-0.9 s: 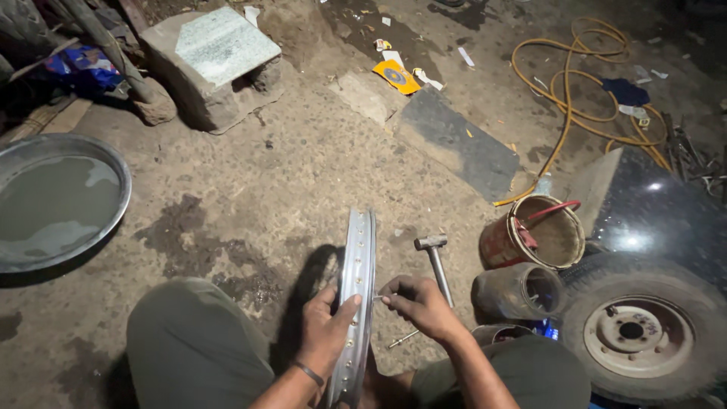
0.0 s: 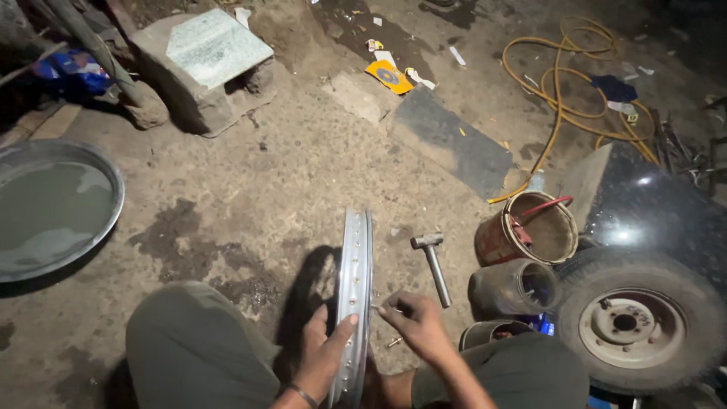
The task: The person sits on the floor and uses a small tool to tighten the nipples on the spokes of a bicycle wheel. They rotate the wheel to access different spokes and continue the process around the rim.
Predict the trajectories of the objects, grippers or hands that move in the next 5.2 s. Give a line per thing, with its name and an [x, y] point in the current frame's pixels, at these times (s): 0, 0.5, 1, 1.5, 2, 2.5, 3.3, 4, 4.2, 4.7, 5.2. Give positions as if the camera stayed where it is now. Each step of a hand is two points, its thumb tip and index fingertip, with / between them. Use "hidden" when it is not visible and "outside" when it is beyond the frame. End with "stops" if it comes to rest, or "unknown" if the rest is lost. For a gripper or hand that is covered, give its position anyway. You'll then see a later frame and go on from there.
small metal spoke wrench: [379, 308] [382, 300] [379, 301] [383, 307] [387, 312] [390, 310] [384, 317] [378, 323] hidden hidden hidden
left hand: [354, 314]/[353, 306] [359, 312]/[361, 307] [358, 312]/[360, 306] [354, 307]/[355, 306] [363, 298]/[358, 317] [370, 295]/[358, 304] [353, 294]/[352, 296] [358, 311]/[357, 315] [361, 312]/[370, 318] [351, 305]/[353, 304] [358, 320]/[358, 314]
right hand: [381, 312]/[384, 314] [381, 314]/[381, 305] [379, 303]/[383, 296] [371, 347]/[373, 336] [392, 319]/[396, 326] [390, 309]/[391, 314] [370, 324]/[362, 339] [386, 326]/[388, 332] [385, 274]/[386, 288] [372, 328]/[371, 341] [375, 317]/[373, 306]

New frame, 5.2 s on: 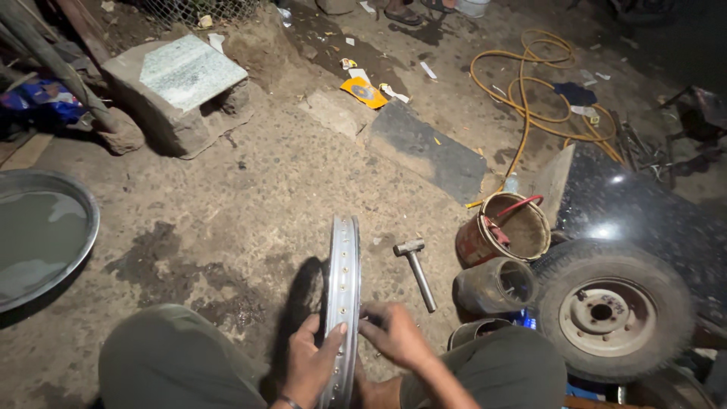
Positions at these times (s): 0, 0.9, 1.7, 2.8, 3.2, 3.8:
silver spoked wheel rim: [342, 311] [325, 298] [331, 303] [341, 303] stops
left hand: [341, 329]/[341, 323] [324, 306]/[327, 309] [331, 308]/[333, 318] [341, 323]/[341, 315] stops
right hand: [357, 323]/[355, 313] [343, 311]/[344, 332] [348, 304]/[358, 303] [354, 342]/[347, 331] [372, 308]/[370, 304] [368, 310]/[371, 309]

